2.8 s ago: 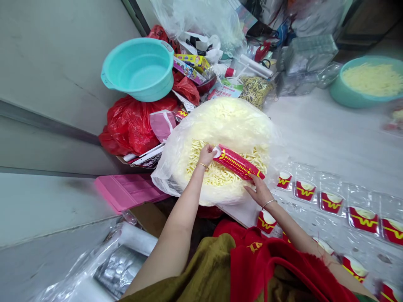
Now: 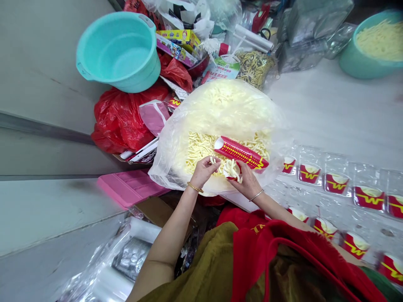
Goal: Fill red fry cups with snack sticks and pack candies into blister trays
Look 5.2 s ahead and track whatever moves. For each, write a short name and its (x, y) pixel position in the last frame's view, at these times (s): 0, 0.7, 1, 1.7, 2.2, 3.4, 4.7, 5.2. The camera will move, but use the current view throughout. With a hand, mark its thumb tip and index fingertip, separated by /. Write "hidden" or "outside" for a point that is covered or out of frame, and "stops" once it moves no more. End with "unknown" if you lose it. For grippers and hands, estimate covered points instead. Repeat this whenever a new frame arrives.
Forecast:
red fry cup: (233, 172) (231, 174) (232, 175) (236, 174) (244, 178) (238, 177) (233, 172) (232, 171)
handful of yellow snack sticks: (215, 162) (226, 169) (227, 170) (211, 165) (216, 172) hidden (228, 167) hidden
left hand: (223, 164)/(221, 163) (229, 173)/(227, 175) (231, 173)/(228, 177) (221, 167)/(214, 172) (224, 172)/(219, 176) (236, 177)/(237, 179) (233, 168)/(232, 166) (225, 161)/(224, 160)
right hand: (229, 179)/(235, 162) (230, 180)/(232, 164) (232, 181)/(231, 164) (233, 181)/(239, 163) (237, 187)/(247, 165) (234, 185)/(236, 167) (227, 178)/(231, 161) (227, 179)/(235, 161)

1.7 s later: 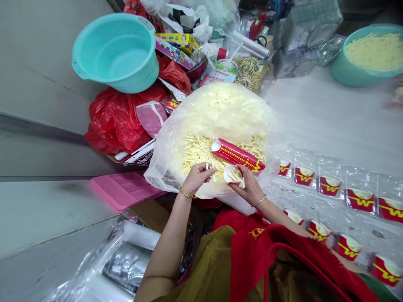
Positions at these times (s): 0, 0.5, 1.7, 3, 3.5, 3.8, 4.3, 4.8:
red fry cup: (234, 176) (241, 181) (235, 180) (230, 175) stops
handful of yellow snack sticks: (208, 168) (213, 174) hidden (225, 169) hidden hidden hidden hidden
left hand: (218, 170)/(211, 174) (221, 174)/(216, 178) (233, 180)/(234, 182) (230, 170)/(229, 169) (223, 164)/(222, 163) (224, 165)/(224, 164) (220, 163)/(219, 162) (211, 156)/(211, 154)
right hand: (230, 184)/(236, 166) (234, 190)/(244, 168) (231, 188)/(233, 170) (225, 180)/(229, 163) stops

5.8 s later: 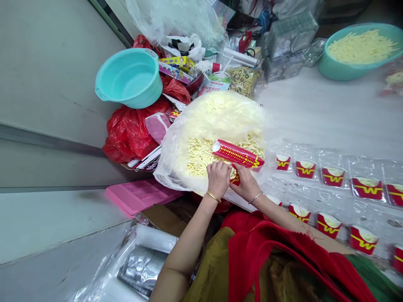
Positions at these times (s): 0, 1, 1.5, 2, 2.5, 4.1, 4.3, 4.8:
red fry cup: (234, 175) (384, 215) outside outside outside hidden hidden hidden
red fry cup: hidden hidden hidden hidden hidden (219, 147) (217, 146) (201, 148)
left hand: (230, 169)/(229, 171) (389, 227)/(388, 223) outside outside outside (215, 149)/(213, 151) (215, 149)/(213, 149) (200, 152)/(200, 153)
right hand: (230, 181)/(233, 164) (370, 219)/(388, 205) outside outside outside unknown

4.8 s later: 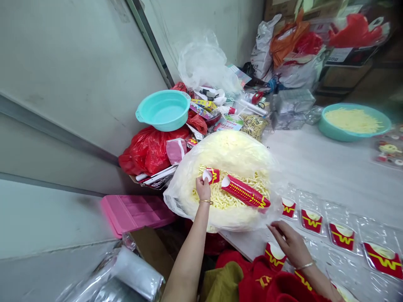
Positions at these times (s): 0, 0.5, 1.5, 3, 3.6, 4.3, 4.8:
red fry cup: (212, 176) (253, 214) (231, 201) (234, 207) (234, 210) (236, 210) (235, 206)
left hand: (211, 180)/(210, 181) (208, 193)/(211, 189) (226, 193)/(224, 195) (221, 192)/(223, 189) (232, 203)/(233, 200) (212, 194)/(217, 192) (214, 188)/(213, 191)
right hand: (270, 230)/(269, 224) (248, 221)/(256, 202) (231, 210)/(234, 192) (230, 217)/(235, 198) (230, 220)/(236, 200) (233, 219)/(239, 200) (232, 215)/(238, 197)

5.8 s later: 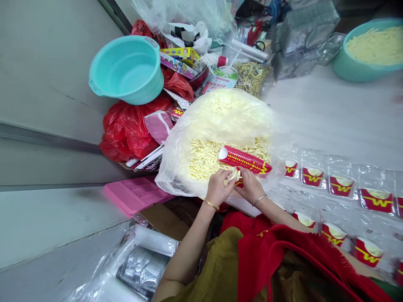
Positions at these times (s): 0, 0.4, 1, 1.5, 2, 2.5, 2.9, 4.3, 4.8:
red fry cup: (236, 178) (234, 181) (234, 177) (238, 179) (254, 189) (375, 219) outside hidden hidden
left hand: (234, 181)/(235, 176) (235, 178)/(238, 179) (201, 163)/(201, 162) (243, 186)/(242, 181) (253, 197)/(257, 191) (382, 232)/(392, 227) outside (387, 229)/(388, 221) (219, 154)/(218, 156)
right hand: (234, 184)/(236, 168) (230, 185)/(234, 169) (231, 183)/(236, 167) (237, 184)/(237, 170) (251, 192)/(252, 179) (359, 221)/(374, 208) outside unknown

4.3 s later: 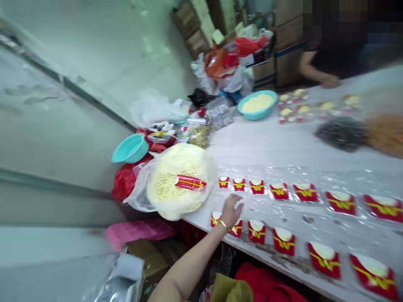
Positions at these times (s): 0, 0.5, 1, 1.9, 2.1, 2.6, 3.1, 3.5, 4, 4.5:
red fry cup: hidden (176, 183) (168, 184) (184, 197) (181, 196) (172, 194) (174, 197) (176, 193) (170, 192) (171, 191)
left hand: (243, 206)/(244, 200) (174, 184)/(174, 185) (166, 187)/(165, 187) (162, 190)/(164, 190) (162, 189)/(161, 190) (166, 194)/(168, 191) (164, 189)/(168, 185) (162, 185)/(162, 185) (163, 189)/(164, 188) (160, 189)/(162, 191)

